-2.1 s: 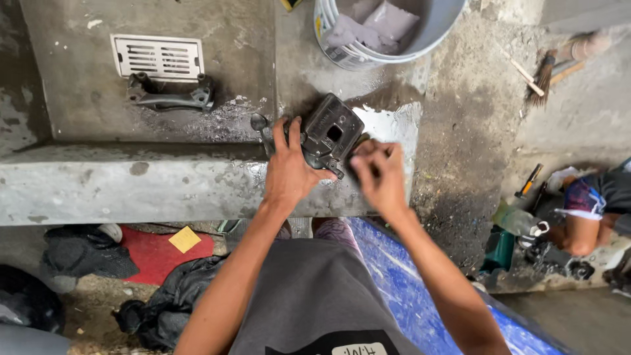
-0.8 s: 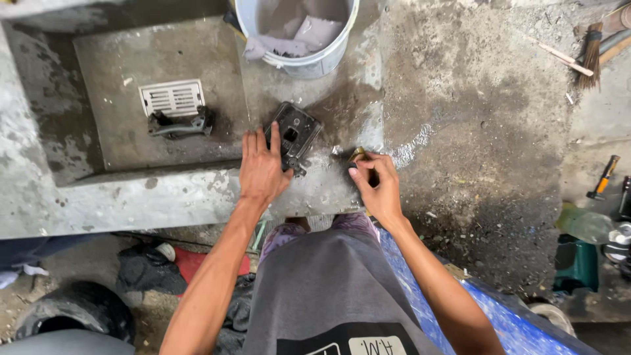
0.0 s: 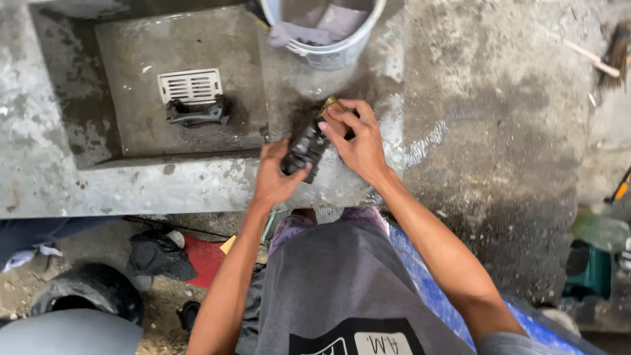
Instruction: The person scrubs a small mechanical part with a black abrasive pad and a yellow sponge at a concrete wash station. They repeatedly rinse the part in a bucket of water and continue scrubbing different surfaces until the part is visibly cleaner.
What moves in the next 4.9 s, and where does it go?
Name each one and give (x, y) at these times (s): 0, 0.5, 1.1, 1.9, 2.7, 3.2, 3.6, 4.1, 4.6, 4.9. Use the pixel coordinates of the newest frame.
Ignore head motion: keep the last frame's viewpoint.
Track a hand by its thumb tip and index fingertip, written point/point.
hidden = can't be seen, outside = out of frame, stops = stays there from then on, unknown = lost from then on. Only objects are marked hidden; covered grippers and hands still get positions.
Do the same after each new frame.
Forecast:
dark metal brake caliper: (307, 148) (296, 151) (298, 145) (296, 137) (299, 137) (303, 134) (304, 134) (303, 132) (292, 125) (284, 119)
black sandpaper sheet with yellow backing: (333, 116) (324, 127) (324, 111) (321, 134) (324, 112) (321, 105) (330, 122) (331, 113) (354, 122) (352, 148)
small yellow sponge block: (336, 108) hidden hidden hidden hidden hidden hidden hidden (354, 94) (354, 127)
left hand: (309, 167)/(289, 136) (304, 149)/(290, 133) (300, 145)/(287, 130) (306, 160)/(291, 122) (313, 159)/(294, 128) (316, 159)/(297, 121) (316, 158)/(298, 121) (315, 157)/(295, 121) (305, 143)/(279, 114) (270, 109)/(264, 111)
right hand: (326, 125)/(333, 110) (303, 132)/(307, 119) (293, 116)/(296, 105) (301, 153)/(294, 136) (301, 119)/(294, 108) (309, 116)/(304, 102) (330, 125)/(330, 114) (328, 108)/(333, 96) (345, 107)/(353, 101) (350, 137)/(360, 120)

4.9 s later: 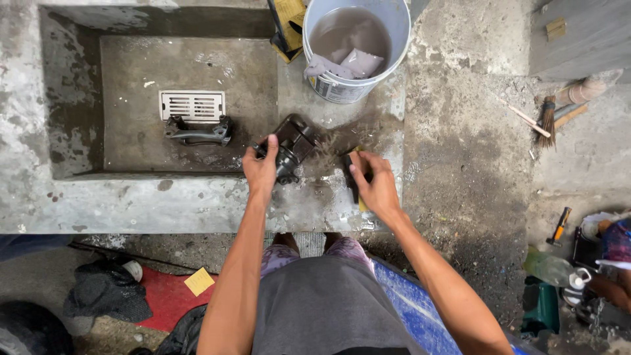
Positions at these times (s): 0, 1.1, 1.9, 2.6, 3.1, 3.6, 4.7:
dark metal brake caliper: (289, 147) (303, 152) (305, 152) (299, 148) (309, 152) (301, 150) (305, 147)
black sandpaper sheet with yellow backing: (354, 178) (325, 184) (329, 153) (323, 137) (340, 163) (304, 158) (316, 161)
small yellow sponge block: (357, 160) (333, 161) (333, 127) hidden hidden hidden hidden
left hand: (279, 136)/(269, 138) (296, 145)/(281, 124) (309, 179)/(303, 136) (310, 181)/(302, 149) (307, 180)/(306, 130) (293, 149)/(290, 140) (301, 147)/(299, 137)
right hand: (353, 168)/(362, 154) (330, 162)/(336, 150) (327, 142)/(331, 130) (314, 135)/(320, 125) (340, 150)/(342, 138) (307, 154)/(308, 144) (317, 158)/(321, 149)

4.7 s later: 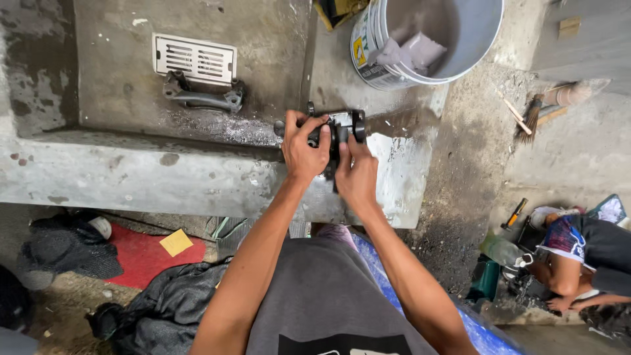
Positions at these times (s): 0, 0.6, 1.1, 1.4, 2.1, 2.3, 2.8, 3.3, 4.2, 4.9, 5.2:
dark metal brake caliper: (332, 129) (331, 127) (333, 128) (333, 128) (331, 127) (319, 130) (290, 130) (317, 139) (330, 151) (328, 140) (327, 136)
black sandpaper sheet with yellow backing: (341, 146) (341, 144) (344, 150) (351, 176) (414, 196) (422, 206) (417, 207) (406, 201) (400, 198) (382, 196) (380, 195)
left hand: (327, 129)/(327, 117) (328, 130)/(327, 119) (331, 128)/(329, 117) (328, 128)/(326, 117) (333, 139)/(357, 110) (321, 123)/(347, 109) (294, 121)/(306, 116) (317, 143)/(321, 107) (315, 157)/(312, 137) (316, 157)/(311, 114) (316, 150)/(311, 110)
right hand: (343, 143)/(347, 133) (345, 139)/(348, 131) (347, 138)/(349, 128) (362, 163)/(362, 155) (436, 184)/(412, 175) (439, 190)/(413, 179) (432, 189)/(404, 182) (422, 183)/(395, 177) (413, 180)/(386, 178) (398, 179)/(374, 179) (395, 179)/(372, 179)

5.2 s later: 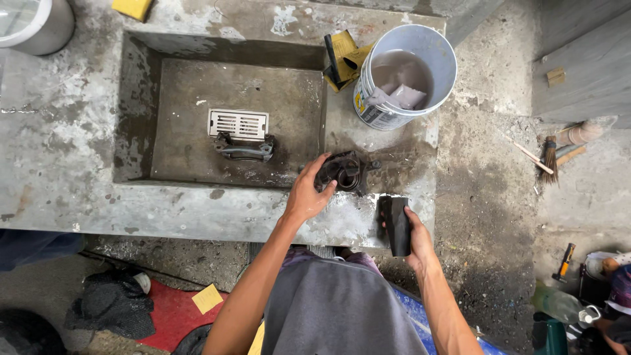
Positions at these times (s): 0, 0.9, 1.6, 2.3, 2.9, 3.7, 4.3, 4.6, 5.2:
black sandpaper sheet with yellow backing: (395, 226) (380, 178) (376, 180) (374, 180) (375, 180) (377, 181) (378, 181) (377, 182) (396, 191)
small yellow sponge block: hidden (391, 155) (388, 158) (385, 158) (386, 157) (389, 158) (389, 159) (389, 158) (408, 169)
left hand: (333, 183)/(327, 152) (328, 196)/(313, 176) (351, 196)/(344, 184) (345, 201)/(341, 182) (352, 201)/(344, 181) (336, 209)/(343, 180) (330, 211)/(337, 175) (324, 214)/(328, 189) (351, 172)/(350, 156)
right hand: (408, 209)/(387, 212) (379, 154)/(378, 148) (377, 156)/(377, 150) (375, 158)/(373, 151) (375, 156)/(374, 150) (377, 158)/(376, 151) (377, 158)/(377, 151) (377, 159)/(376, 151) (399, 170)/(395, 162)

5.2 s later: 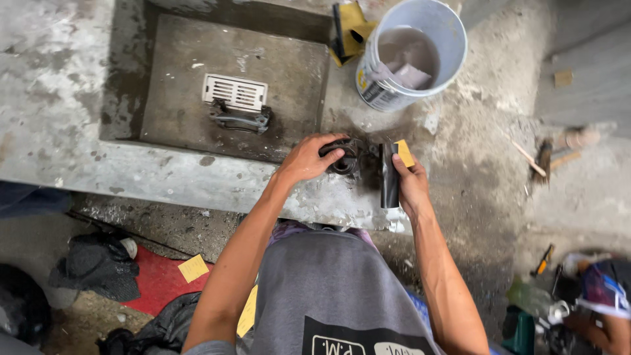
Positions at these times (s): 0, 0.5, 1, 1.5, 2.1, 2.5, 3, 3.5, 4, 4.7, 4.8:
dark metal brake caliper: (340, 156) (352, 158) (380, 158) (363, 169) (352, 171) (353, 171) (360, 175) stops
black sandpaper sheet with yellow backing: (389, 176) (390, 194) (391, 193) (386, 193) (385, 195) (395, 195) (426, 204) (419, 196) (413, 208) (427, 205) (427, 206)
small yellow sponge block: (404, 154) (408, 175) (418, 181) (404, 184) (406, 187) (422, 192) (466, 199) (473, 189) (441, 194) stops
left hand: (345, 151)/(347, 135) (368, 160)/(358, 140) (405, 163)/(388, 141) (382, 174)/(372, 150) (358, 178)/(345, 147) (358, 181)/(338, 148) (424, 190)/(423, 181) (422, 182)/(414, 172) (416, 173)/(426, 181) (409, 191)/(418, 186) (407, 196)/(419, 190)
right hand: (395, 154)/(392, 146) (399, 177)/(393, 167) (402, 172)/(407, 169) (401, 174)/(402, 170) (406, 178)/(400, 175) (426, 188)/(418, 183) (469, 198)/(467, 187) (476, 186)/(474, 181) (441, 195)/(444, 183) (447, 186)/(440, 185) (450, 185)/(439, 187)

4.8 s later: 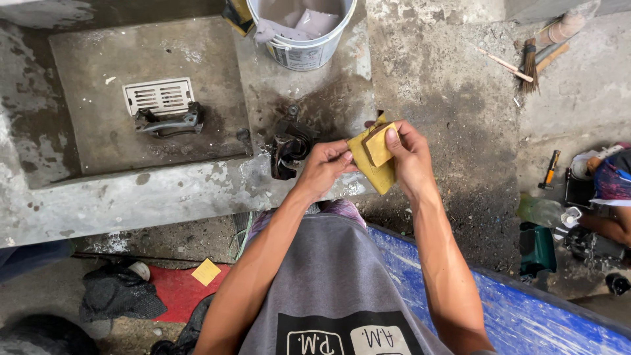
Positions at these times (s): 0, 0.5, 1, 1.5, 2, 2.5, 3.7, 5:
black sandpaper sheet with yellow backing: (375, 158) (375, 160) (372, 162) (365, 158) (369, 159) (369, 166) (376, 170) (359, 169)
small yellow sponge block: (381, 145) (377, 145) (374, 149) (368, 151) (368, 147) (369, 153) (369, 148) (366, 148)
left hand: (352, 153)/(364, 143) (363, 156)/(365, 141) (357, 151)/(363, 147) (345, 147)/(354, 134) (346, 154)/(357, 142) (346, 161)/(351, 156) (351, 157)/(364, 151) (349, 152)/(349, 148)
right hand: (389, 130)/(380, 134) (380, 137)/(382, 128) (382, 133)/(374, 139) (367, 152)/(372, 143) (368, 146)/(373, 134) (370, 148)/(376, 129) (366, 168)/(373, 137) (362, 156)/(374, 128)

